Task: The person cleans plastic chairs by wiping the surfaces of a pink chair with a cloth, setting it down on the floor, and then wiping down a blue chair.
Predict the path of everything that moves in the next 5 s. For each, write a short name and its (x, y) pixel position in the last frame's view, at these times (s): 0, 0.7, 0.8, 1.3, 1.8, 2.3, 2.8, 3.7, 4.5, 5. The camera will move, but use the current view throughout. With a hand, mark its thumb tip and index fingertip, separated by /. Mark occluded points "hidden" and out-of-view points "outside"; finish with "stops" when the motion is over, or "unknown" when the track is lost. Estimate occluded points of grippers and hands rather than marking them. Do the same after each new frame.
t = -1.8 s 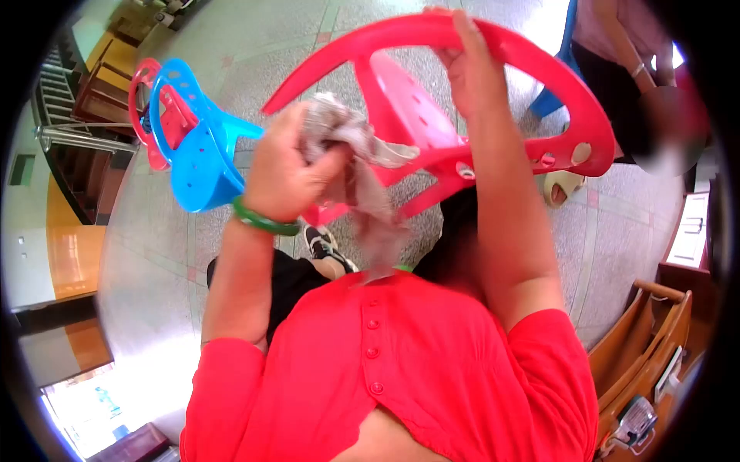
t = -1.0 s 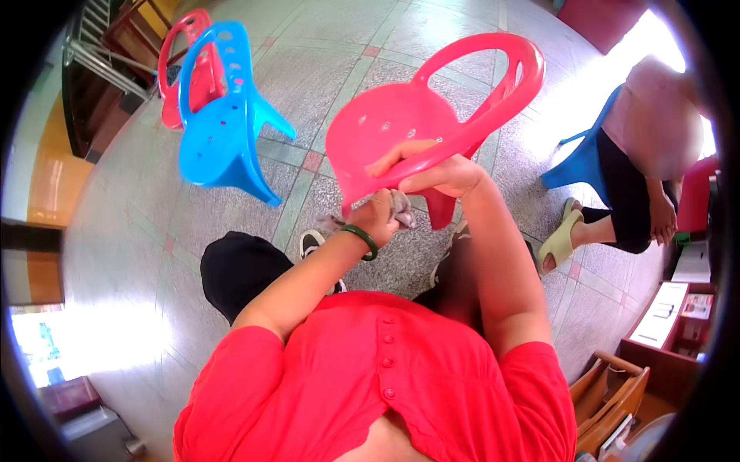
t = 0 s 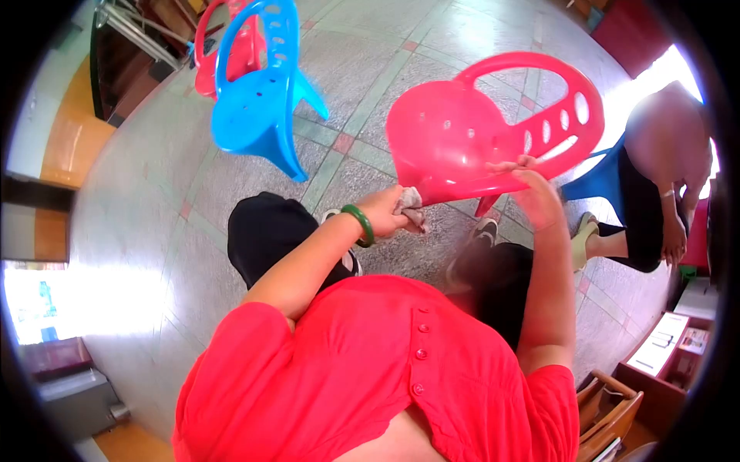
pink plastic chair: (476, 139) (452, 137) (457, 135) (448, 116) (456, 118) (440, 127) (438, 123) (439, 134) (457, 145) (470, 164)
grey patterned cloth: (410, 204) (393, 167) (410, 143) (526, 90) (482, 25) (351, 107) (384, 128) (451, 191) (316, 156) (415, 225)
left hand: (409, 222)/(409, 204) (394, 160)/(399, 146) (408, 124)/(412, 115) (549, 123)/(561, 105) (472, 21)/(456, 18) (339, 84)/(339, 95) (380, 133)/(371, 116) (439, 194)/(452, 189) (272, 134)/(286, 120) (414, 214)/(428, 189)
right hand: (518, 173)/(520, 163) (529, 142)/(525, 144) (523, 135)/(525, 138) (519, 130)/(530, 126) (516, 128)/(523, 131) (514, 122)/(521, 128) (522, 114)/(520, 126) (523, 110)/(520, 118) (569, 156)/(559, 156) (556, 461)/outside

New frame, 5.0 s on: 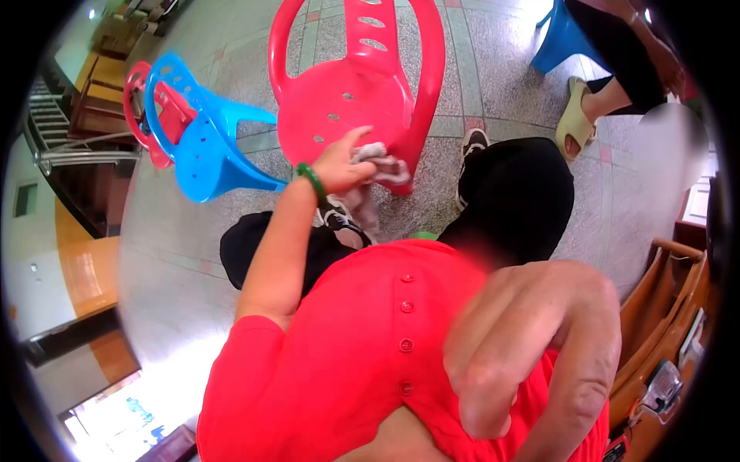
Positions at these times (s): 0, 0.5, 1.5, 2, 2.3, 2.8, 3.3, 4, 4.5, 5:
pink plastic chair: (356, 90) (458, 53) (431, 10) (398, 13) outside (338, 7) outside stops
blue plastic chair: (206, 139) (206, 139) (206, 139) (206, 139) (206, 139) (206, 139) (206, 139) (198, 129) (229, 116) (333, 77)
grey patterned cloth: (376, 176) (424, 149) (406, 96) (378, 12) (340, 114) (332, 57) (354, 121) (255, 131) (282, 112) (421, 117)
left hand: (367, 166)/(370, 134) (424, 133)/(415, 108) (403, 76)/(393, 62) (376, 1)/outside (341, 101)/(343, 100) (330, 43)/(331, 46) (343, 103)/(341, 97) (230, 113)/(208, 123) (275, 101)/(259, 102) (417, 105)/(397, 101)
right hand: outside (635, 205)/(635, 192) (613, 140)/(599, 130) (557, 97)/(552, 108) (518, 98)/(505, 101) (506, 85)/(498, 92) (494, 91)/(484, 99) (435, 56)/(426, 69) (397, 54)/(394, 62) (428, 55)/(436, 47)

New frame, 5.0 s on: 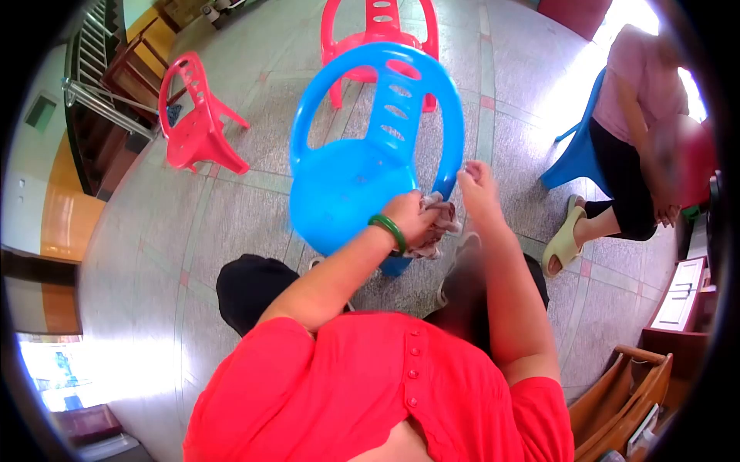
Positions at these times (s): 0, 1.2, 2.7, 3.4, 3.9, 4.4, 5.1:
blue plastic chair: (370, 162) (383, 180) (393, 159) (393, 159) (393, 159) (393, 159) (374, 161)
grey patterned cloth: (435, 223) (336, 205) (370, 195) (394, 195) (371, 189) (409, 191) (455, 114)
left hand: (435, 213)/(417, 201) (331, 191)/(340, 176) (351, 176)/(357, 171) (323, 179)/(349, 173) (283, 166)/(296, 158) (359, 204)/(350, 179) (463, 131)/(466, 115)
right hand: (459, 171)/(467, 162) (459, 158)/(466, 165) (406, 196)/(412, 202) (453, 151)/(431, 151) (453, 157)/(439, 154) (422, 181)/(416, 159) (444, 154)/(462, 148)

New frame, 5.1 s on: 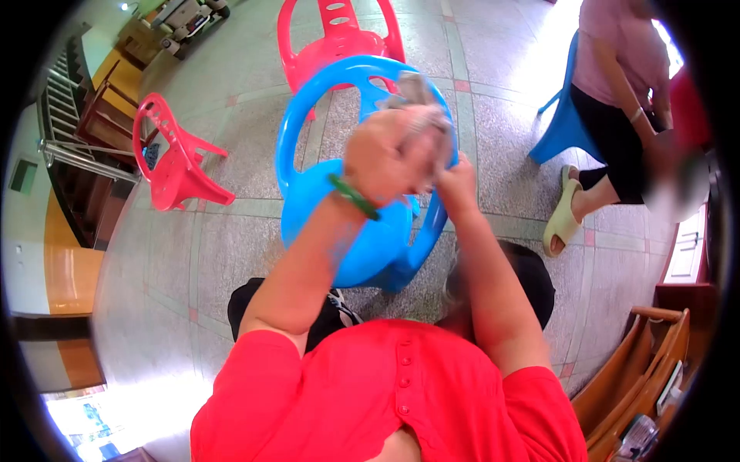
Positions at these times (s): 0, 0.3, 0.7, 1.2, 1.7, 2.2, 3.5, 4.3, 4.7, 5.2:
blue plastic chair: (347, 185) (359, 155) (371, 152) (345, 166) (339, 151) (356, 177) (359, 168) (356, 168) (348, 169) (337, 186)
grey patterned cloth: (423, 121) (459, 123) (335, 78) (329, 66) (397, 158) (299, 227) (333, 221) (331, 223) (333, 225) (322, 217)
left hand: (435, 139)/(436, 119) (476, 137)/(469, 133) (328, 46)/(323, 51) (349, 77)/(347, 61) (397, 155)/(397, 141) (284, 205)/(290, 193) (332, 236)/(334, 216) (332, 235)/(335, 217) stops
right hand: (422, 159)/(441, 147) (427, 159)/(437, 146) (421, 169)/(429, 164) (413, 164)/(422, 161) (400, 161)/(405, 158) (414, 165)/(426, 164) (411, 152)/(418, 152) (411, 156)/(416, 156) (411, 158)/(411, 158) (417, 142)/(419, 152)

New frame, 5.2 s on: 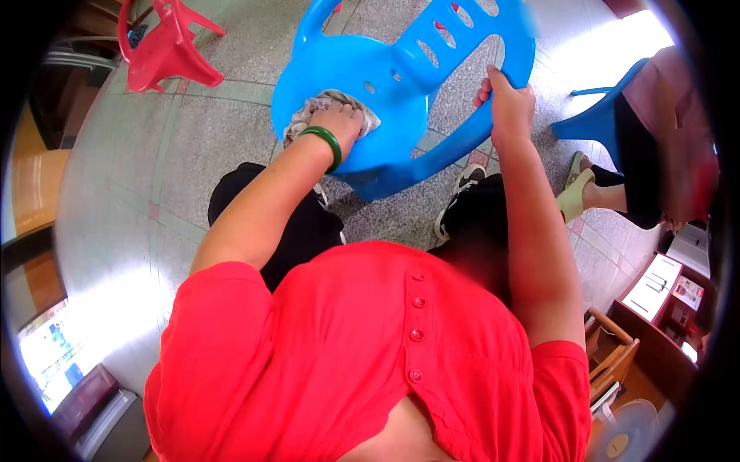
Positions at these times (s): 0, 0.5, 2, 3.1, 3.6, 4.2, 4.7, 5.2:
blue plastic chair: (393, 79) (394, 78) (408, 76) (389, 74) (405, 76) (400, 66) (390, 80) (379, 75)
grey patterned cloth: (333, 113) (344, 117) (345, 120) (337, 113) (324, 96) (412, 92) (350, 129) (379, 104)
left hand: (344, 135)/(351, 121) (347, 124)/(346, 121) (343, 132)/(358, 113) (346, 130)/(359, 115) (353, 68)/(347, 66) (418, 109)/(428, 105) (338, 140)/(357, 136) (398, 121)/(410, 109)

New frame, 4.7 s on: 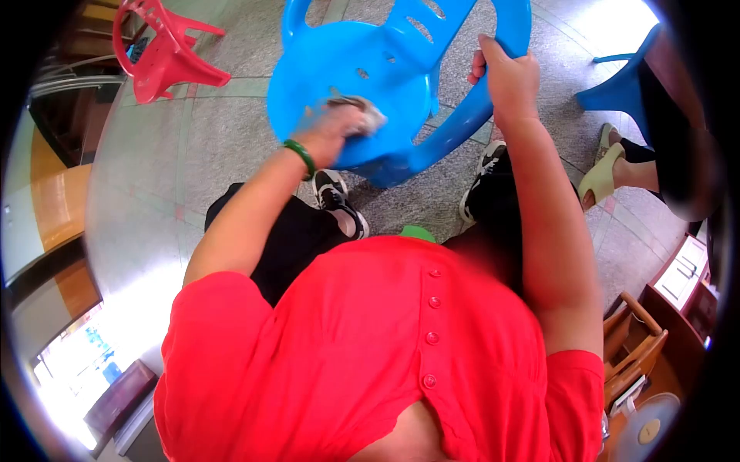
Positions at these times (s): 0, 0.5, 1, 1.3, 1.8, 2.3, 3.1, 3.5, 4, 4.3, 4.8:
blue plastic chair: (382, 60) (371, 56) (380, 63) (384, 58) (402, 56) (397, 44) (390, 47) stops
grey patterned cloth: (354, 115) (383, 86) (296, 98) (336, 118) (371, 122) (355, 93) (350, 98) stops
left hand: (343, 128)/(362, 122) (405, 101)/(416, 87) (303, 109)/(306, 88) (350, 133)/(349, 114) (369, 129)/(378, 101) (352, 117)/(354, 86) (357, 129)/(361, 98) stops
right hand: (481, 40)/(480, 57) (482, 35)/(483, 47) (480, 37)/(482, 48) (481, 36)/(481, 48) (468, 38)/(471, 40) (473, 36)/(474, 38) stops

